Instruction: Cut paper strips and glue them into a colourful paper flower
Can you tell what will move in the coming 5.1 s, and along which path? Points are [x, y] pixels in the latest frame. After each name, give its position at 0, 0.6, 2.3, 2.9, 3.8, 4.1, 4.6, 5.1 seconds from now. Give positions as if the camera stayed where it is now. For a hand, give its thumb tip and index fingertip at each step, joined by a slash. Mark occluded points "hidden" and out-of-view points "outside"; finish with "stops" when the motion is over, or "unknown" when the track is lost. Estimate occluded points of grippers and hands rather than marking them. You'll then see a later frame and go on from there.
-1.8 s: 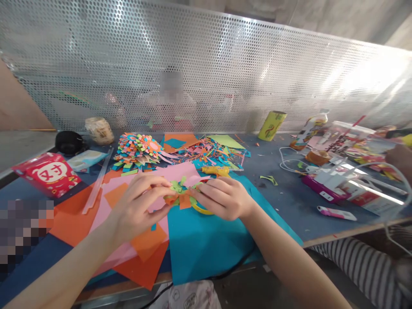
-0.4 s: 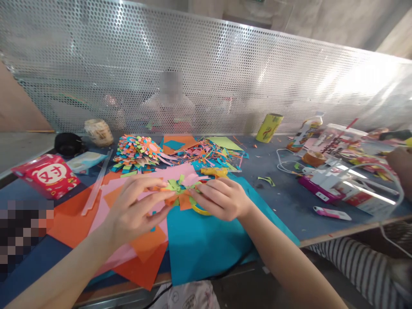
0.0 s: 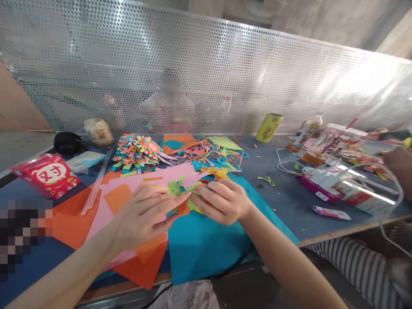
colourful paper flower: [178, 188] [180, 188] [182, 182] [183, 184] [188, 172] [181, 186] [177, 208] [181, 189]
left hand: [172, 209]/[185, 198] [171, 208]/[182, 188] [136, 182]/[149, 163] [161, 200]/[177, 188] [83, 189]/[85, 211] [166, 197]/[157, 170] [168, 189]/[166, 163] [162, 187]/[154, 173]
right hand: [197, 200]/[191, 197] [197, 199]/[191, 196] [199, 192]/[193, 191] [204, 196]/[199, 195] [202, 172]/[204, 173] [195, 182]/[196, 179] [189, 198]/[189, 195] [192, 183]/[194, 183]

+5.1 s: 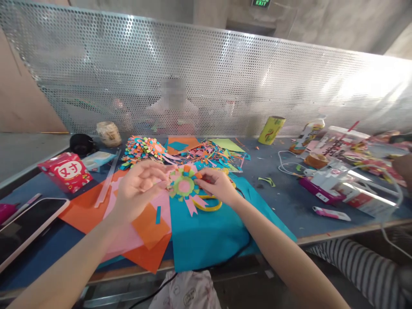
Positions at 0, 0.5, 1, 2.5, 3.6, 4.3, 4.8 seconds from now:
colourful paper flower: [184, 185] [206, 153] [195, 168] [179, 176] stops
left hand: [167, 181]/[161, 170] [181, 206]/[182, 196] [174, 187]/[177, 182] [177, 190]/[182, 182] [184, 195]/[188, 188] [181, 196]/[186, 190] [180, 189]/[176, 190]
right hand: [194, 180]/[196, 181] [213, 159]/[216, 161] [192, 181]/[193, 165] [230, 129]/[221, 132] [182, 184]/[179, 182] [179, 191]/[181, 172] [186, 194]/[180, 179]

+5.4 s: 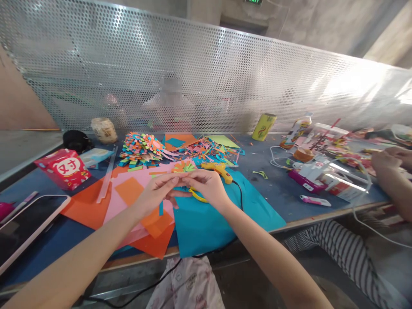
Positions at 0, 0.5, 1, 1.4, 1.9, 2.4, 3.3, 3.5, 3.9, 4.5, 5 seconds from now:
left hand: [179, 178]/[187, 173] [169, 167]/[173, 165] [174, 174]/[175, 174] [176, 174]/[177, 180] [178, 176]/[178, 182] [178, 177]/[178, 184] [212, 219]/[215, 190] [222, 215]/[223, 209] [208, 188]/[211, 182] [202, 182]/[203, 184] [204, 198]/[216, 189]
right hand: [184, 177]/[185, 181] [215, 171]/[215, 169] [222, 175]/[228, 187] [244, 182]/[246, 188] [290, 223]/[292, 228] unknown

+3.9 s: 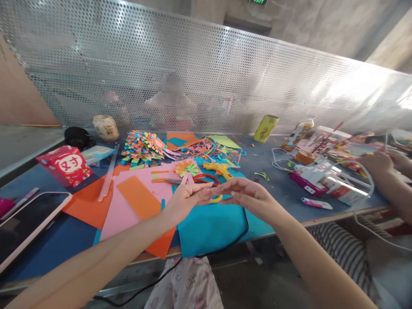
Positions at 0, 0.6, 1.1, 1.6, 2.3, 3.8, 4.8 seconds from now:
left hand: [212, 189]/[214, 183] [206, 183]/[206, 185] [208, 198]/[220, 190] [207, 200]/[218, 188] [199, 189]/[203, 188] [171, 157]/[167, 152] [182, 172]/[174, 164]
right hand: [232, 192]/[226, 190] [210, 202]/[207, 181] [217, 194]/[207, 191] [216, 199]/[213, 195] [312, 236]/[296, 222] [195, 156]/[192, 163] [194, 172]/[198, 163]

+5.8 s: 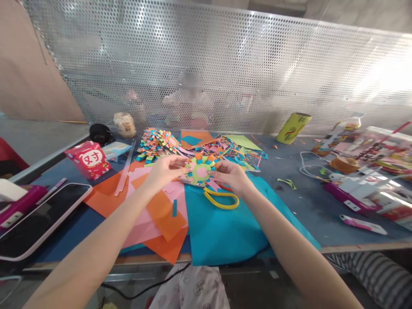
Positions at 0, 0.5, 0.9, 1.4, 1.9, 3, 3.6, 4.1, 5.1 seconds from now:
colourful paper flower: [201, 171] [199, 172] [198, 172] [198, 173] [207, 163] [200, 170] [194, 185] stops
yellow hot glue gun: [243, 175] [243, 175] [243, 175] [243, 175] [243, 175] [243, 175] [236, 170] [239, 154] [203, 162]
small orange paper strip: [172, 171] [172, 171] [172, 171] [172, 171] [172, 171] [172, 171] [169, 164] [167, 163] [172, 166]
left hand: [194, 171]/[189, 161] [192, 167]/[187, 162] [191, 164]/[188, 161] [191, 164]/[188, 161] [166, 169]/[166, 162] [167, 170]/[172, 169] [169, 165]/[167, 164] [172, 167]/[169, 167] [175, 167]/[171, 168]
right hand: [208, 174]/[214, 170] [202, 178]/[212, 173] [202, 178]/[212, 173] [202, 178]/[211, 173] [211, 168]/[219, 167] [207, 173]/[208, 172] [229, 170]/[242, 171] [237, 161]/[248, 158] [211, 171]/[210, 163]

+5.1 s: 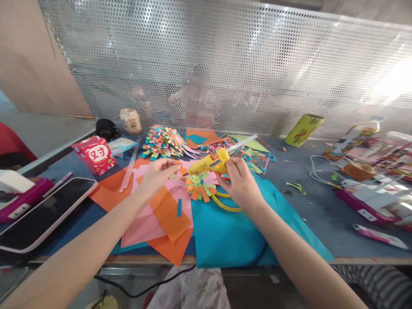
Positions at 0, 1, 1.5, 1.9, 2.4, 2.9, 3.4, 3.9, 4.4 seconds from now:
colourful paper flower: [200, 185] [200, 185] [200, 185] [199, 180] [210, 172] [204, 177] stops
yellow hot glue gun: [212, 162] [232, 157] [250, 173] stops
small orange paper strip: [179, 165] [182, 165] [181, 165] [179, 163] [180, 167] [181, 165] [184, 165] [185, 168] [184, 171]
left hand: [182, 165]/[177, 166] [185, 166]/[181, 166] [183, 164]/[180, 165] [181, 162]/[177, 162] [181, 164]/[176, 164] [182, 165]/[175, 163] [187, 165]/[180, 163] [189, 171]/[184, 168] [191, 173]/[191, 168]
right hand: [219, 172]/[218, 163] [231, 166]/[236, 162] [211, 195]/[207, 176] [212, 184]/[206, 185] [224, 164]/[222, 167] [210, 186]/[209, 171] [211, 184]/[209, 171] [210, 186]/[208, 173] [208, 186]/[206, 174]

